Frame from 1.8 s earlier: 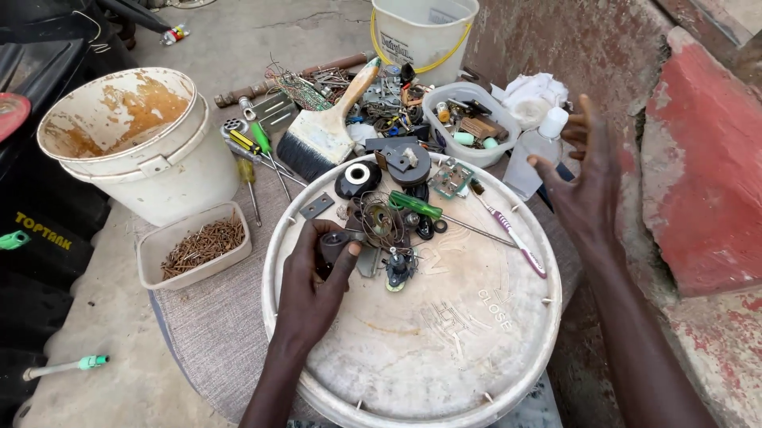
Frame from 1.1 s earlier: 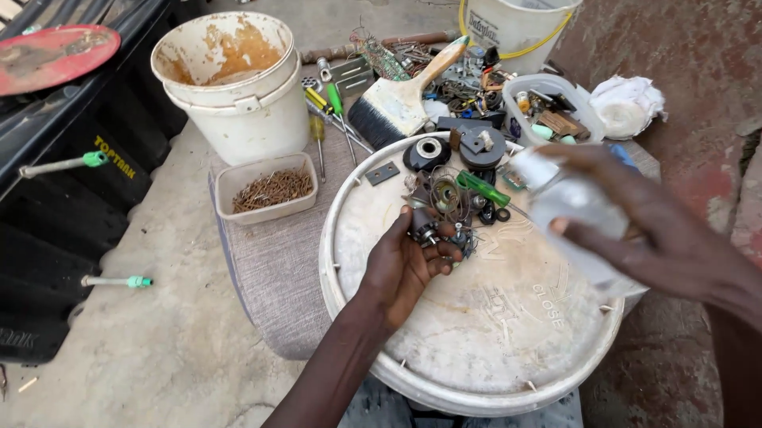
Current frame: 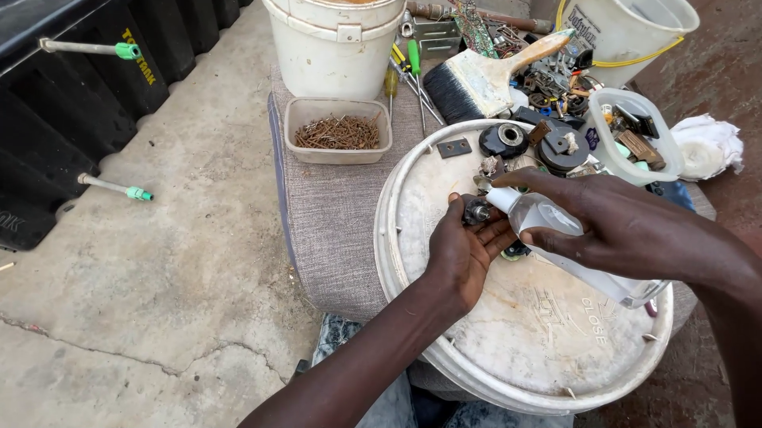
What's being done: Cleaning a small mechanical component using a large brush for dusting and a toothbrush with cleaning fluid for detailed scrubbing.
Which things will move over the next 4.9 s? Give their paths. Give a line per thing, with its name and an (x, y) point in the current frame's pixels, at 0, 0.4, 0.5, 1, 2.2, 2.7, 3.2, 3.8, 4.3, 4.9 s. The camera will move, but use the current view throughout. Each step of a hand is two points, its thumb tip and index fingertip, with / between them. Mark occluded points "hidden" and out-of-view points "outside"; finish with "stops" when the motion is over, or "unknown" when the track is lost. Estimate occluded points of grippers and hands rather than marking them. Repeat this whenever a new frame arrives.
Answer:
small dark cylindrical motor rotor: (475, 210) (479, 208) (481, 209) (504, 209) (508, 209) (508, 208) (508, 209) (494, 205) (479, 199) (479, 197)
clear plastic bottle with white cap: (569, 241) (571, 244) (575, 247) (610, 249) (616, 253) (621, 255) (627, 253) (624, 260) (633, 231) (588, 233)
left hand: (456, 195)/(488, 198) (465, 192)/(484, 191) (470, 191)/(484, 189) (511, 228)/(522, 186) (513, 231)/(527, 188) (514, 230)/(528, 189) (516, 229)/(528, 189) (502, 210)/(501, 190) (469, 189)/(502, 196) (459, 183)/(484, 204)
right hand: (533, 242)/(497, 175) (536, 243)/(503, 174) (538, 247)/(509, 175) (562, 242)/(525, 175) (564, 247)/(525, 176) (564, 251)/(524, 177) (569, 248)/(536, 178) (557, 260)/(535, 190) (570, 230)/(547, 161) (539, 235)/(506, 166)

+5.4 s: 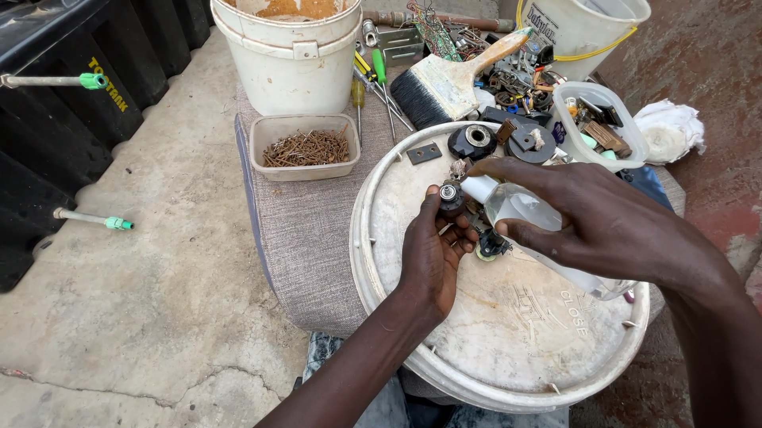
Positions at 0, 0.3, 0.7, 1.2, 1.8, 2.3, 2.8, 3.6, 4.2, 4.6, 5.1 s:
clear plastic bottle with white cap: (536, 229) (572, 223) (699, 181) (676, 182) (666, 180) stops
purple and white toothbrush: hidden hidden (614, 245) (614, 245) (626, 221) (526, 243) (486, 252) (468, 253) (471, 246) (474, 250) (459, 257)
left hand: (433, 189)/(463, 200) (435, 189)/(461, 202) (427, 196)/(456, 201) (429, 199)/(460, 203) (438, 199)/(464, 208) (447, 185)/(475, 195) (438, 185)/(476, 191) (425, 184)/(458, 189) (430, 185)/(463, 189) (435, 187)/(481, 196) (426, 189)/(459, 203)
right hand: (504, 229)/(473, 165) (551, 218)/(562, 136) (695, 159)/(759, 128) (662, 174)/(709, 158) (628, 243)/(627, 248) (527, 261)/(516, 267) (483, 276)/(476, 236) (469, 281)/(466, 248) (469, 279)/(476, 236) (472, 280)/(473, 243) (460, 296)/(464, 249)

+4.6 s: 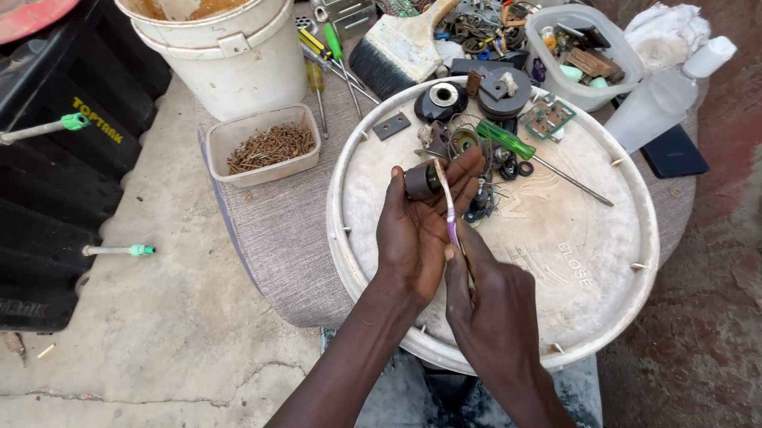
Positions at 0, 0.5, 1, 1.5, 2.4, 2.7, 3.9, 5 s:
small dark cylindrical motor rotor: (421, 182) (413, 185) (422, 186) (415, 188) (432, 192) (426, 193) (468, 191) (465, 196)
purple and white toothbrush: (452, 226) (440, 236) (447, 245) (445, 252) (470, 229) (488, 244) (500, 233) (496, 230)
left hand: (399, 168)/(450, 167) (394, 170)/(430, 179) (401, 171)/(425, 172) (395, 169)/(425, 170) (424, 181)/(437, 168) (417, 176)/(440, 169) (473, 212)/(469, 162) (481, 215)/(466, 184)
right hand: (455, 259)/(452, 219) (448, 276)/(445, 226) (456, 265)/(450, 225) (464, 274)/(454, 227) (475, 256)/(466, 217) (492, 278)/(488, 228) (506, 262)/(487, 244) (503, 260)/(489, 226)

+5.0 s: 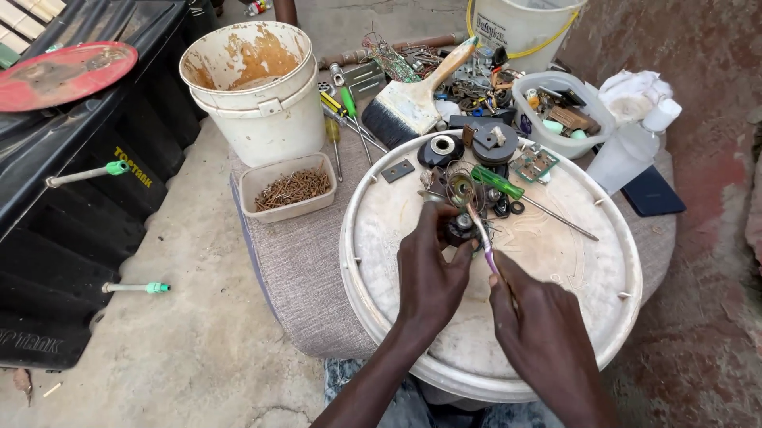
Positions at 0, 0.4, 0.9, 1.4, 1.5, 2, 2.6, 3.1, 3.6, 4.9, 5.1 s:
small dark cylindrical motor rotor: (461, 227) (453, 222) (459, 225) (469, 223) (467, 227) (480, 233) (490, 234) (481, 238) (478, 240) (467, 229) (464, 230)
purple and white toothbrush: (489, 257) (486, 258) (491, 259) (502, 276) (494, 261) (508, 280) (517, 287) (531, 300) (510, 279) (520, 289) (510, 276)
left hand: (475, 244)/(461, 216) (465, 239)/(460, 210) (461, 240)/(466, 201) (470, 242)/(476, 198) (468, 243)/(478, 198) (486, 245)/(494, 207) (498, 249)/(494, 196) (490, 256)/(481, 193) (488, 257)/(468, 188) (479, 242)/(477, 208) (483, 245)/(473, 218)
right hand: (496, 283)/(484, 255) (495, 290)/(483, 258) (498, 286)/(488, 257) (508, 306)/(500, 265) (503, 293)/(491, 259) (514, 306)/(501, 274) (523, 313)/(512, 280) (541, 328)/(538, 283) (517, 310)/(513, 269) (526, 319)/(528, 278) (519, 300)/(516, 262)

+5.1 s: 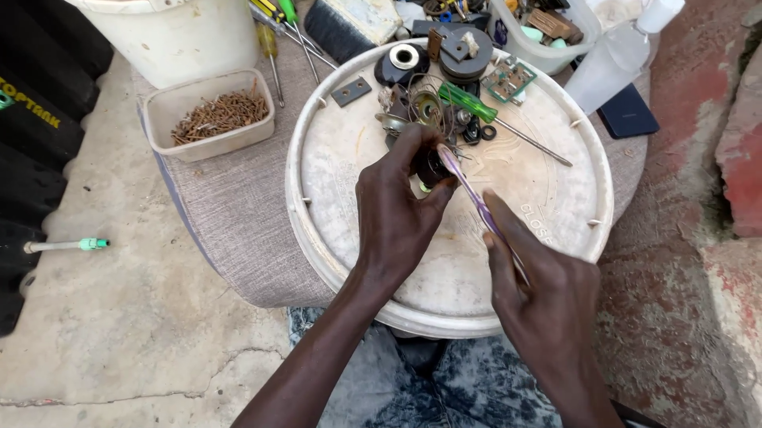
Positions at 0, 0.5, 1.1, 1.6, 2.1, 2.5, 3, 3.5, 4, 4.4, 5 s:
small dark cylindrical motor rotor: (433, 163) (440, 166) (443, 161) (437, 157) (442, 153) (442, 146) (428, 151) (424, 153) (435, 164) (447, 158) (440, 161)
purple and white toothbrush: (485, 214) (510, 224) (511, 209) (472, 215) (488, 218) (480, 204) (467, 223) (470, 208) (482, 219) (512, 216) (481, 196)
left hand: (454, 180)/(443, 147) (456, 178)/(445, 154) (462, 169)/(455, 141) (452, 169)/(452, 127) (453, 178)/(439, 109) (448, 171)/(442, 108) (438, 175)/(424, 116) (442, 172)/(424, 109) (441, 185)/(427, 106) (457, 173)/(448, 127) (449, 178)/(436, 96)
right hand: (493, 240)/(491, 197) (518, 248)/(519, 212) (516, 233)/(518, 193) (480, 246)/(482, 205) (498, 250)/(494, 204) (483, 233)/(484, 191) (474, 250)/(475, 206) (478, 245)/(473, 196) (491, 251)/(487, 205) (514, 250)/(513, 201) (493, 223)/(487, 181)

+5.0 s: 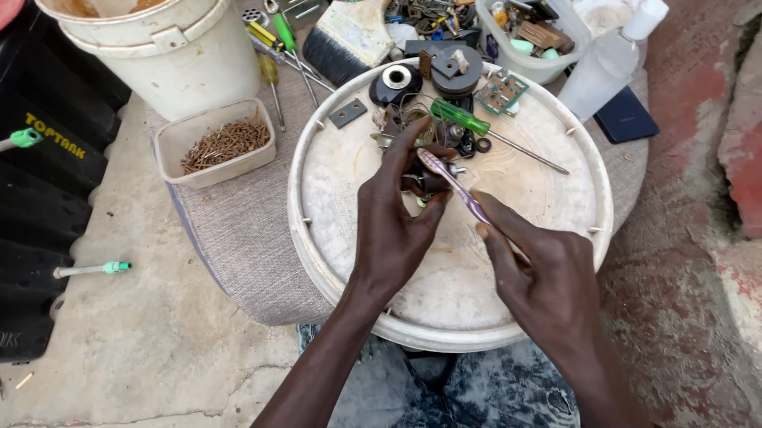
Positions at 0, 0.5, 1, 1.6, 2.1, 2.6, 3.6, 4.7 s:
small dark cylindrical motor rotor: (432, 176) (422, 165) (422, 163) (410, 163) (409, 166) (411, 162) (393, 144) (401, 158)
purple and white toothbrush: (475, 208) (490, 215) (468, 205) (454, 209) (453, 214) (458, 225) (449, 211) (494, 212)
left hand: (443, 191)/(423, 116) (430, 190)/(425, 135) (434, 182)/(429, 147) (421, 185)/(415, 144) (423, 178)/(418, 142) (418, 182)/(420, 132) (409, 161)/(390, 123) (406, 165)/(398, 139)
right hand: (488, 234)/(480, 193) (500, 242)/(492, 205) (478, 239)/(477, 195) (460, 243)/(456, 199) (462, 241)/(462, 196) (465, 255)/(464, 209) (464, 240)/(451, 201) outside

